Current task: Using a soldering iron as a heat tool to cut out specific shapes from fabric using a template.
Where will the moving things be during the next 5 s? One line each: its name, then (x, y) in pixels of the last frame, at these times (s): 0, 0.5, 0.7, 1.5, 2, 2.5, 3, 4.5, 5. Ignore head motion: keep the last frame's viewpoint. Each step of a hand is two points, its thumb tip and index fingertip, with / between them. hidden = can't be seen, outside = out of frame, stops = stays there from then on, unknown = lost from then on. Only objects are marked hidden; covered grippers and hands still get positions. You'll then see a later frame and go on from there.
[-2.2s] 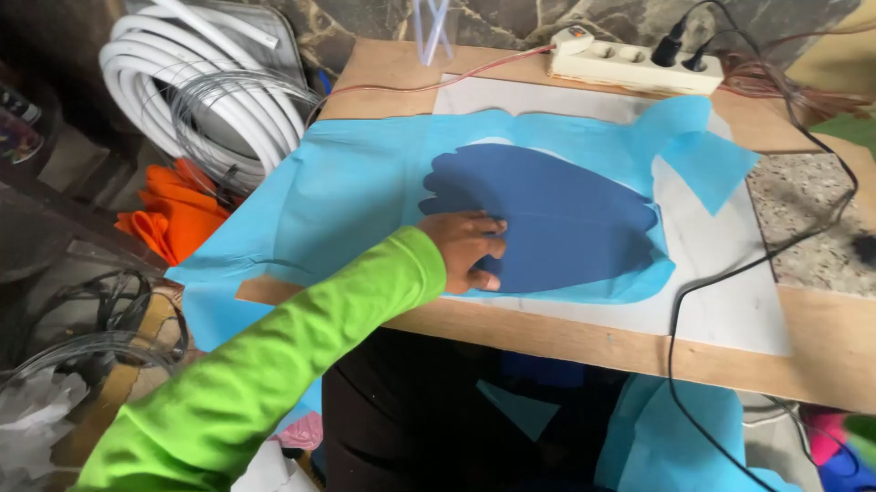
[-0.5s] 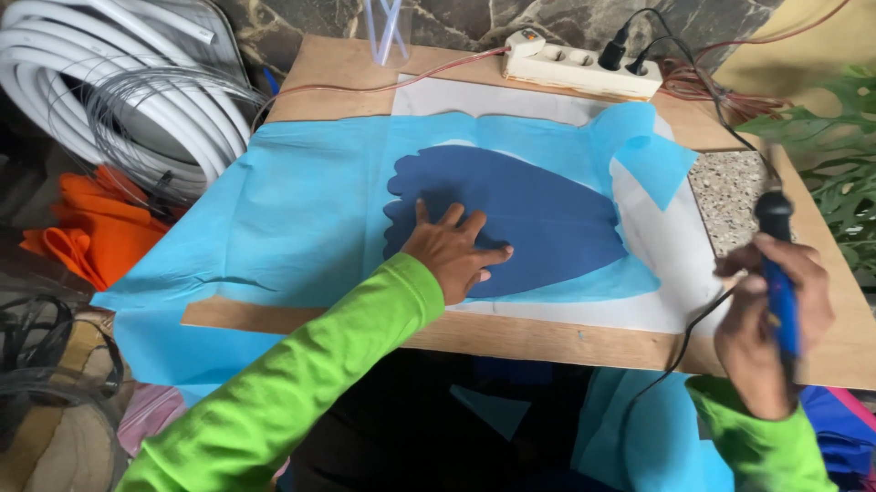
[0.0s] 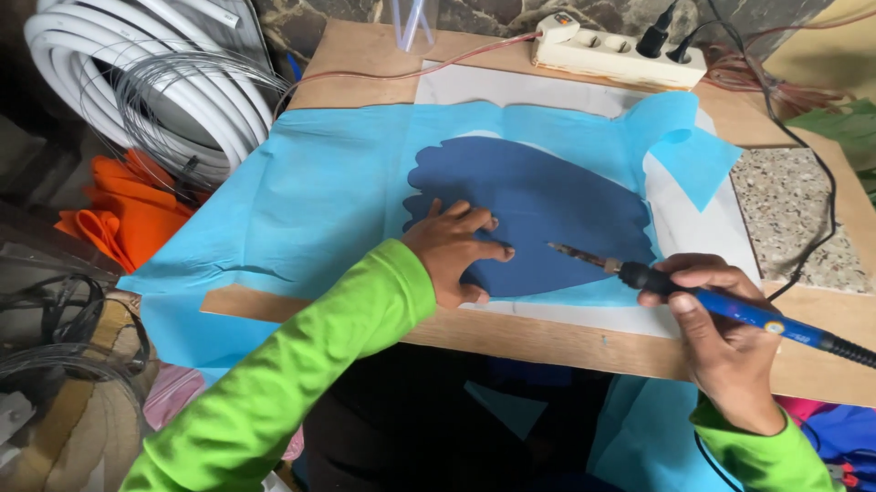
blue and black soldering iron: (698, 295) (644, 304) (638, 303) (641, 299) (662, 298) (665, 305) (659, 305) (714, 299) (669, 294)
left hand: (484, 300)/(509, 255) (480, 310)/(506, 257) (480, 310)/(507, 257) (480, 310)/(508, 257) (480, 311)/(507, 260) (493, 310)/(506, 261) (492, 316)/(506, 254) (523, 278)/(531, 264) (509, 304)/(531, 261)
right hand: (678, 297)/(675, 284) (622, 301)/(619, 290) (612, 299)/(610, 291) (614, 294)/(614, 290) (634, 290)/(633, 292) (637, 297)/(637, 296) (633, 297)/(633, 294) (687, 287)/(689, 291) (643, 284)/(641, 287)

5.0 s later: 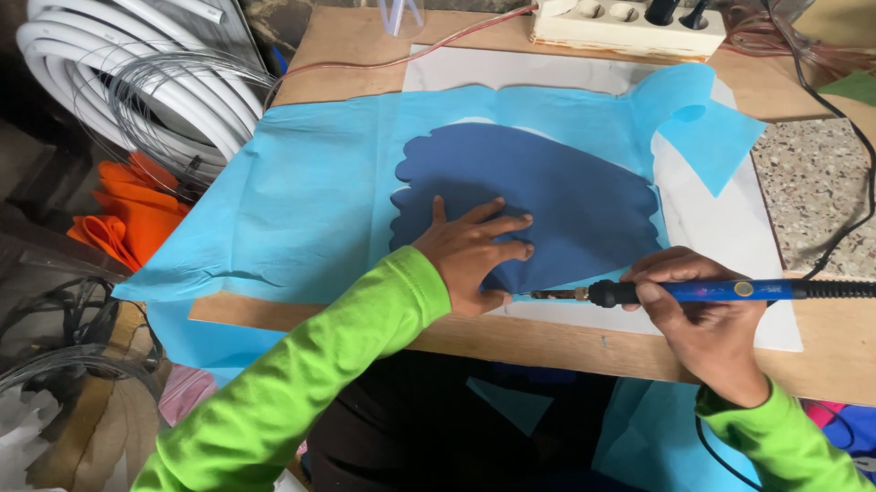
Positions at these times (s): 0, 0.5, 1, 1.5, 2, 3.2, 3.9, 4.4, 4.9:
blue and black soldering iron: (671, 292) (663, 292) (680, 290) (701, 289) (715, 293) (720, 283) (750, 279) stops
left hand: (503, 302)/(527, 255) (501, 302)/(530, 256) (500, 303)/(531, 259) (500, 304)/(530, 261) (536, 291)/(546, 268) (540, 308)/(565, 263) (540, 309)/(562, 265) (585, 283)/(589, 246) (580, 298)/(602, 247)
right hand: (641, 282)/(640, 285) (632, 283)/(634, 285) (649, 279)/(650, 284) (673, 275)/(674, 283) (685, 278)/(683, 287) (693, 269)/(695, 275) (721, 263)/(725, 275) (729, 267)/(739, 271) (729, 266)/(731, 273)

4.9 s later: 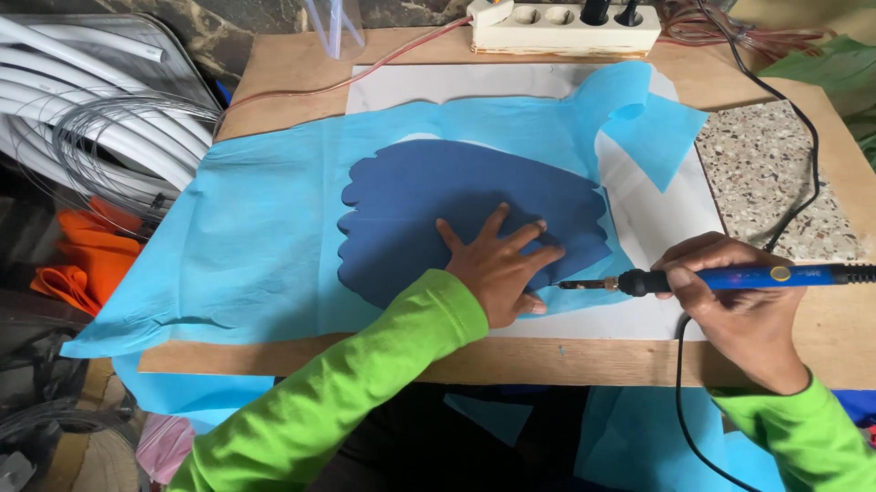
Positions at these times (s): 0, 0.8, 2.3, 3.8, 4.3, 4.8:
blue and black soldering iron: (701, 279) (704, 273) (778, 270) (756, 258) (668, 284) outside
left hand: (538, 309)/(556, 254) (539, 311)/(566, 257) (561, 302)/(565, 268) (565, 314)/(597, 265) (566, 313)/(598, 266) (569, 314)/(573, 238)
right hand: (673, 267)/(676, 273) (676, 262)/(682, 268) (747, 248)/(750, 259) (740, 266)/(723, 238) (653, 277)/(629, 271) outside/(861, 225)

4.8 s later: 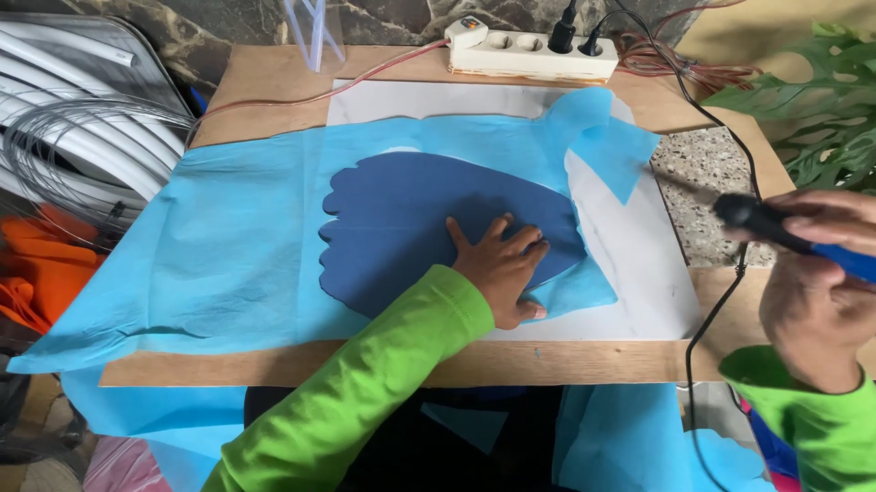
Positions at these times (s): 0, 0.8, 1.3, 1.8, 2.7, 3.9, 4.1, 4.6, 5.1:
blue and black soldering iron: (808, 243) (676, 247) (683, 234) (691, 227) (854, 269) (860, 267) (864, 263) (754, 230) (694, 237)
left hand: (541, 315)/(543, 245) (540, 315)/(542, 249) (539, 316)/(550, 254) (537, 315)/(548, 256) (584, 285)/(570, 255) (576, 292)/(605, 261) (580, 289)/(582, 246) (582, 305)/(563, 229) (586, 308)/(560, 224)
right hand: (813, 269)/(786, 229) (660, 235)/(644, 245) (667, 219)/(649, 244) (675, 209)/(650, 233) (866, 260)/(838, 251) (872, 256)/(839, 251) outside/(844, 245) (745, 210)/(734, 220) (676, 223)/(664, 230)

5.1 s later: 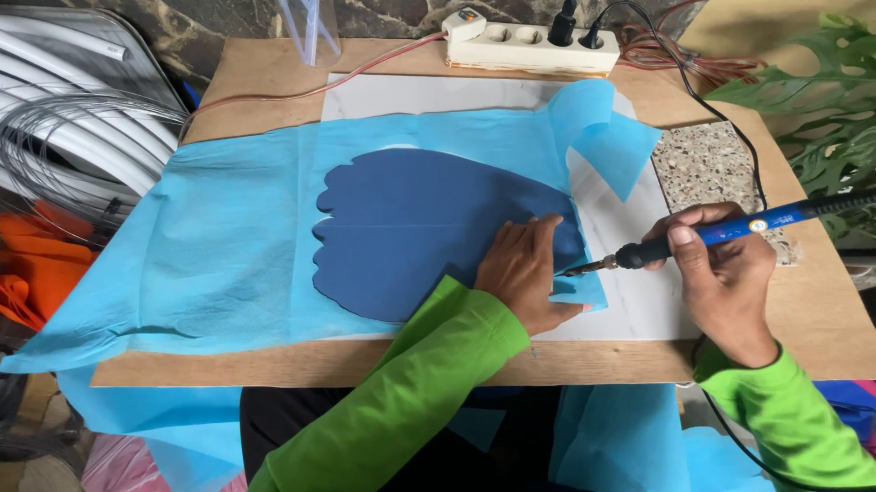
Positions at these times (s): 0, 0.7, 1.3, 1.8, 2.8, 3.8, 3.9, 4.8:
blue and black soldering iron: (695, 238) (693, 232) (709, 223) (720, 222) (846, 279) (637, 323) (627, 325) (694, 271)
left hand: (585, 308)/(559, 223) (586, 308)/(559, 223) (585, 309)/(560, 223) (585, 307)/(560, 225) (582, 309)/(559, 248) (515, 273)/(548, 248) (517, 270)/(547, 249) (557, 320)/(542, 251)
right hand: (678, 223)/(665, 230) (676, 214)/(658, 232) (689, 205)/(671, 230) (699, 203)/(688, 224) (838, 306)/(856, 252) (613, 337)/(618, 333) (610, 334)/(615, 337) (697, 257)/(661, 264)

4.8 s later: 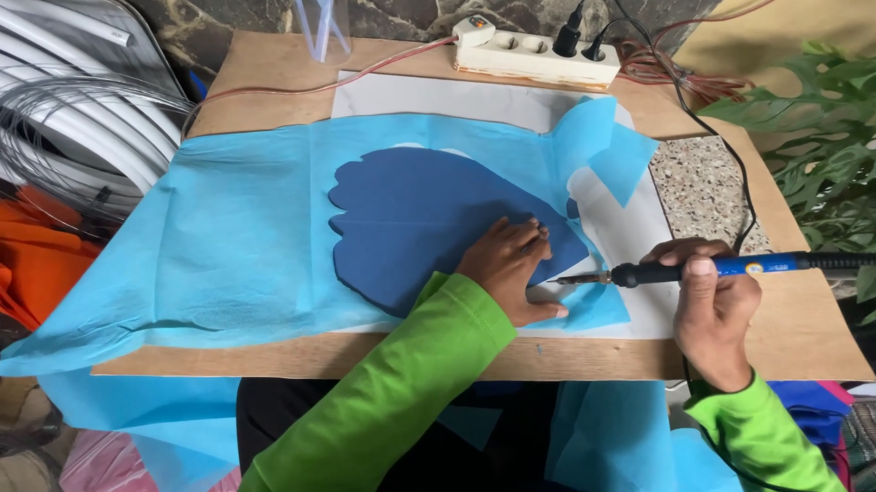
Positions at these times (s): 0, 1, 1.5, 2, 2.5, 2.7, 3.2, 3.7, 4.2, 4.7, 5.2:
blue and black soldering iron: (698, 269) (690, 241) (683, 247) (684, 248) (694, 246) (687, 249) (696, 253) (785, 233) (708, 217) (721, 221) (721, 221)
left hand: (562, 317)/(548, 250) (560, 317)/(550, 268) (561, 318)/(548, 263) (561, 320)/(546, 253) (561, 320)/(547, 253) (561, 320)/(547, 251) (563, 323)/(546, 234) (561, 321)/(545, 228) (556, 319)/(545, 250) (517, 268)/(538, 261) (485, 344)/(471, 291)
right hand: (702, 255)/(666, 263) (703, 223)/(675, 236) (690, 231)/(662, 244) (690, 231)/(658, 245) (701, 227)/(671, 240) (692, 232)/(662, 243) (704, 236)/(673, 250) (781, 239)/(752, 212) (711, 212)/(687, 195) (581, 353)/(560, 297) (567, 306)/(556, 294)

